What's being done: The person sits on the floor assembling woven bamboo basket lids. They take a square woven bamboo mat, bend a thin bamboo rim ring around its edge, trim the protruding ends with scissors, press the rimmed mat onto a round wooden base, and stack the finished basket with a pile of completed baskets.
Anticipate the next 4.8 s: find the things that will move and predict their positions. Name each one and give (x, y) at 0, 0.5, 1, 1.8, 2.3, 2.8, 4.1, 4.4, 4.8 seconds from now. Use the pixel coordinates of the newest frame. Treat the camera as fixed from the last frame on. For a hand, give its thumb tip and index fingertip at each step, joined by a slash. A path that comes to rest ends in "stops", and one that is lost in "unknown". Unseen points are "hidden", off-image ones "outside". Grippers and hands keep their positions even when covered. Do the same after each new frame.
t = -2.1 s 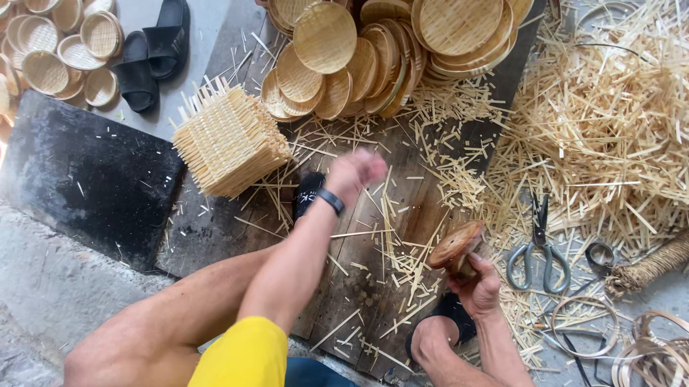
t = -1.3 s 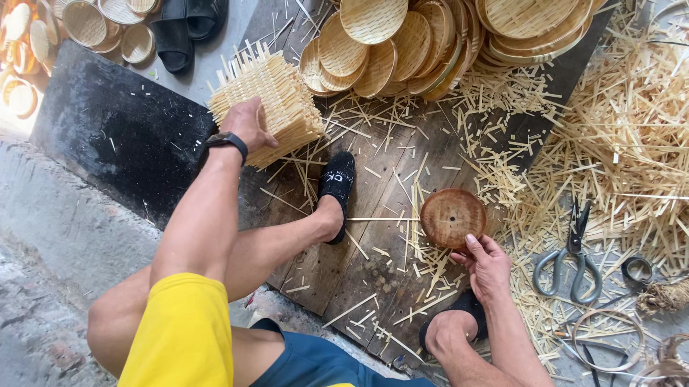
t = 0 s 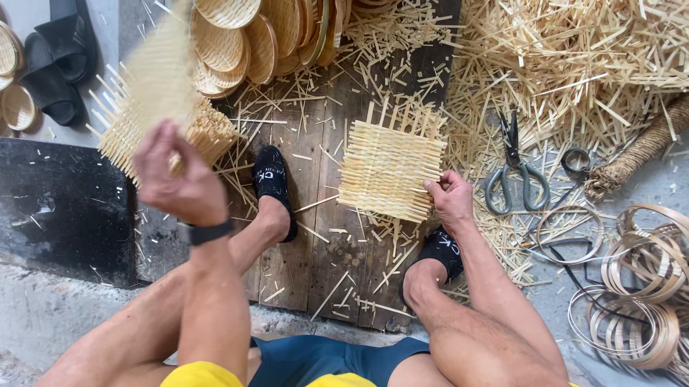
square woven bamboo mat: (391, 170) (391, 174) (378, 185) (414, 220) (414, 220) (414, 220) (393, 173) (395, 173) (400, 157)
square woven bamboo mat: (162, 70) (147, 153) stops
thin bamboo rim ring: (570, 234) (570, 234) (570, 234) (547, 228) (432, 284) (422, 192) (393, 175) stops
left hand: (179, 134)/(174, 123) (368, 169)/(360, 160) (354, 188)/(347, 177) (451, 187)/(448, 170) (401, 176)/(410, 234) (385, 134)/(390, 155) (370, 160)/(363, 153) (370, 163)/(364, 155) (447, 215)/(473, 216)
right hand: (423, 177)/(427, 172) (415, 181)/(421, 172) (479, 195)/(489, 192) (556, 208)/(563, 213) (396, 212)/(413, 220) (479, 150)/(469, 178) (423, 169)/(428, 163) (423, 170)/(431, 162) (436, 153)/(437, 161)

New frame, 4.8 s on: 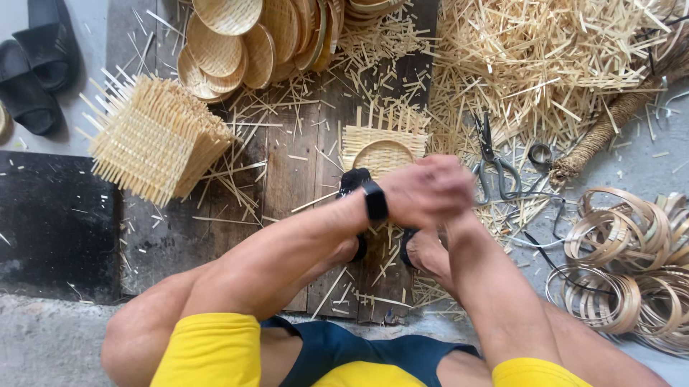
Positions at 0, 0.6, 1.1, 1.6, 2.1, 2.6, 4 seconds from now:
square woven bamboo mat: (383, 153) (383, 153) (383, 153) (399, 132) (409, 90) (377, 160) (378, 166)
thin bamboo rim ring: (383, 167) (382, 169) (393, 168) (400, 150) (412, 105) (378, 169) (376, 168)
left hand: (436, 198)/(458, 196) (421, 193)/(444, 188) (396, 140)/(387, 123) (372, 136)/(365, 125) (391, 92)/(374, 87) (357, 155)/(335, 149) (351, 154)/(349, 149)
right hand: (419, 149)/(420, 157) (379, 194)/(375, 198) (420, 167)/(424, 172) (424, 151)/(431, 143) (435, 93)/(441, 86) (400, 159)/(418, 153) (401, 157)/(405, 154)

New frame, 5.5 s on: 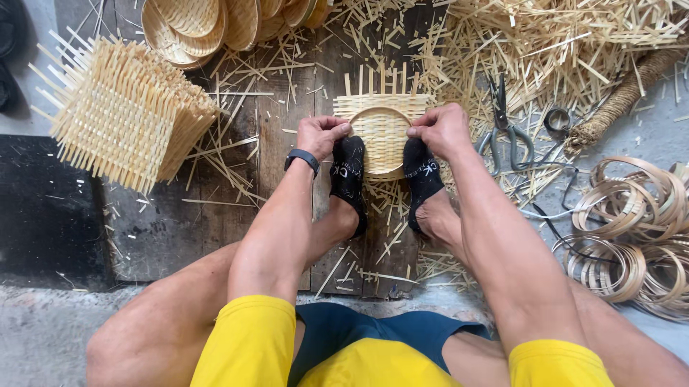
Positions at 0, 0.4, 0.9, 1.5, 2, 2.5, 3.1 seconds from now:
square woven bamboo mat: (381, 134) (390, 139) (389, 143) (384, 146) (387, 159) (394, 149) (393, 150)
large metal scissors: (502, 127) (502, 127) (502, 127) (502, 127) (499, 129) (496, 162) (443, 146)
left hand: (356, 120)/(353, 115) (399, 102)/(403, 92) (401, 101)/(398, 103) (403, 124)/(398, 104) (388, 161)/(386, 140) (396, 154)/(420, 125) (405, 156)/(400, 117)
right hand: (402, 129)/(408, 120) (369, 160)/(372, 176) (406, 120)/(411, 129) (531, 96)/(551, 93) (485, 157)/(516, 134) (469, 177)/(480, 178) (459, 159)/(472, 157)

